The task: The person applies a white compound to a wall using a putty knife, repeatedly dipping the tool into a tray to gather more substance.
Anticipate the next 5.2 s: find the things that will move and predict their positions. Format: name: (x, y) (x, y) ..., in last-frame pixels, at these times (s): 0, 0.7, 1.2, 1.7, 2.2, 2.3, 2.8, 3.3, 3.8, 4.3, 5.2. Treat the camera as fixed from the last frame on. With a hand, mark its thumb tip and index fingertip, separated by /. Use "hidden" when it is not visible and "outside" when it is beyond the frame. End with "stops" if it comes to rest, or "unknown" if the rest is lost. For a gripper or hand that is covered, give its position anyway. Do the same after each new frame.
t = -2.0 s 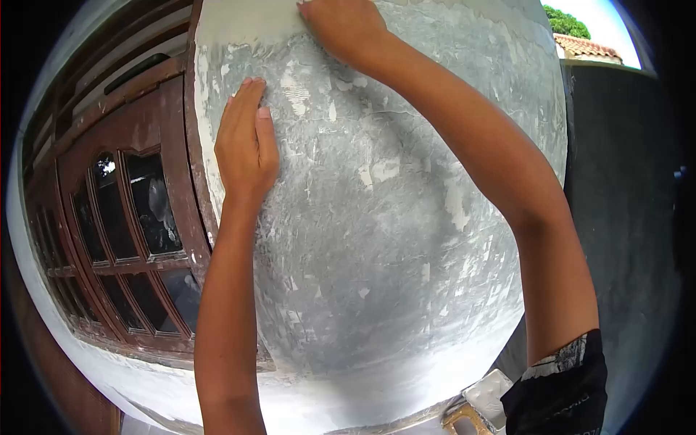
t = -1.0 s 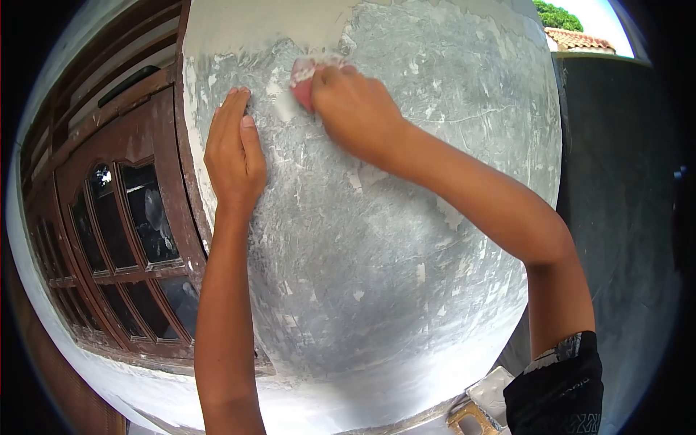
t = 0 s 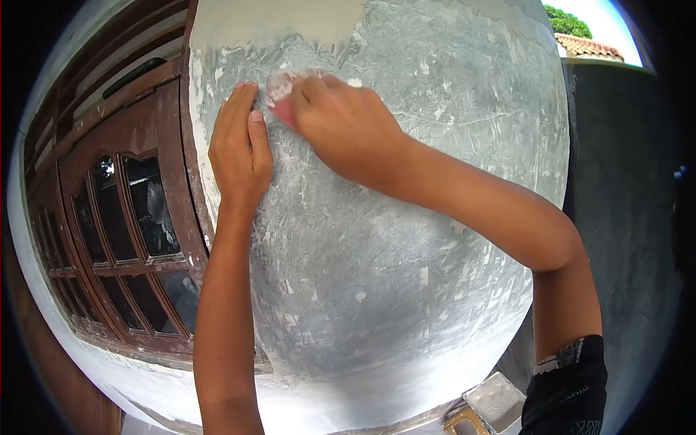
red putty scraper: (288, 99) (322, 6) (364, 13) (355, 42) (359, 77) (329, 107) (327, 87) (337, 62) (337, 29) (354, 8) (485, 277)
right hand: (314, 87)/(317, 79) (327, 27)/(327, 23) (371, 37)/(362, 29) (361, 63)/(353, 57) (370, 96)/(366, 85) (365, 119)/(355, 106) (354, 103)/(348, 95) (366, 89)/(361, 79) (360, 60)/(357, 52) (369, 33)/(367, 24) (492, 290)/(483, 288)

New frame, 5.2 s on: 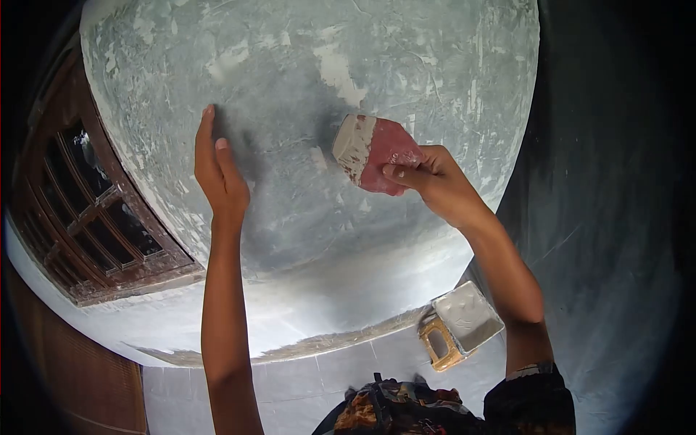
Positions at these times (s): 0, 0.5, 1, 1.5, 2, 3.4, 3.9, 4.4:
red putty scraper: (376, 154) (471, 246) (469, 303) (442, 330) (449, 344) (451, 322) (463, 331) (459, 301)
left hand: (219, 137)/(212, 108) (441, 231)/(429, 210) (448, 285)/(442, 276) (430, 315)/(425, 310) (435, 317)/(432, 311) (428, 323)/(425, 319) (430, 325)/(426, 320) (430, 299)/(424, 288)
right hand: (386, 173)/(377, 170) (475, 248)/(469, 250) (468, 307)/(469, 309) (444, 336)/(444, 337) (448, 346)/(447, 349) (455, 325)/(455, 321) (467, 328)/(464, 329) (465, 304)/(460, 299)

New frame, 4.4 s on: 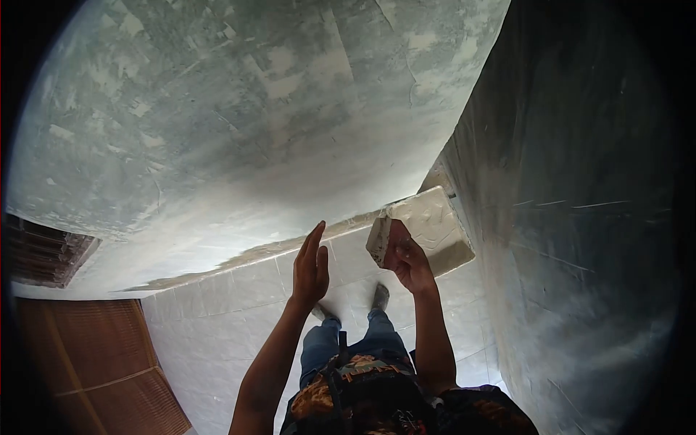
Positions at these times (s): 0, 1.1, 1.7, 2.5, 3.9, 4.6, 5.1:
red putty scraper: (388, 241) (36, 257) hidden hidden hidden hidden hidden
right hand: (397, 248)/(392, 236) (42, 272)/(37, 257) unknown

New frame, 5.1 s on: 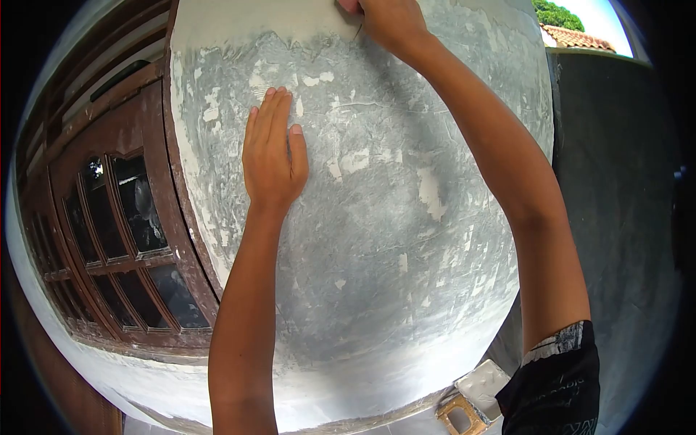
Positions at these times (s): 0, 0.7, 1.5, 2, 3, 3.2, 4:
red putty scraper: (349, 4) (316, 43) (327, 73) (329, 94) (333, 65) (340, 21) (342, 15)
right hand: (358, 16)/(357, 20) (333, 58)/(326, 55) (347, 77)/(339, 74) (352, 97)/(350, 92) (356, 87)/(352, 80) (353, 41)/(354, 34) (359, 35)/(357, 33)

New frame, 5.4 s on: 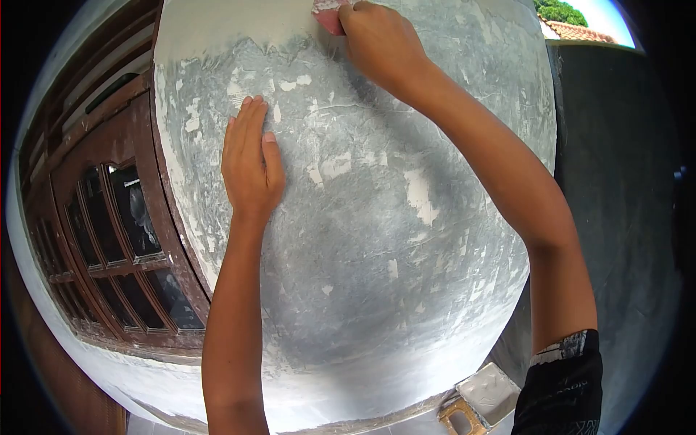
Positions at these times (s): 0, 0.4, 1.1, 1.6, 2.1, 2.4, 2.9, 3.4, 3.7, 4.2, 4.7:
red putty scraper: (331, 14) (341, 42) (341, 13) (337, 30) (328, 67) (316, 6) (337, 1) (343, 21) (311, 44) (326, 7) (317, 7)
right hand: (354, 38)/(350, 35) (363, 65)/(363, 58) (359, 35)/(355, 30) (343, 50)/(344, 44) (342, 83)/(337, 73) (324, 23)/(325, 23) (354, 11)/(344, 5) (350, 43)/(343, 41) (331, 66)/(318, 57) (350, 28)/(346, 25) (329, 12)/(327, 9)

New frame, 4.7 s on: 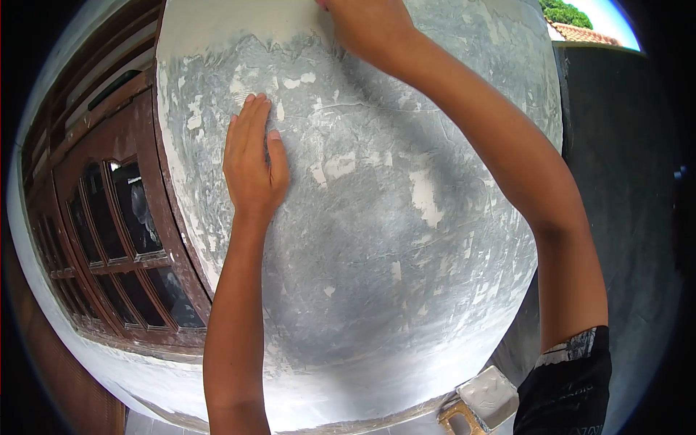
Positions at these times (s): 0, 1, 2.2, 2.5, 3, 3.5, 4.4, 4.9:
red putty scraper: (322, 3) (303, 20) (333, 50) (341, 59) (345, 43) (349, 45) (343, 82) (337, 60)
right hand: (334, 9)/(332, 6) (316, 42)/(312, 36) outside (359, 76)/(337, 68) (365, 62)/(356, 57) (367, 62)/(355, 57) (360, 90)/(346, 85) (350, 75)/(345, 68)

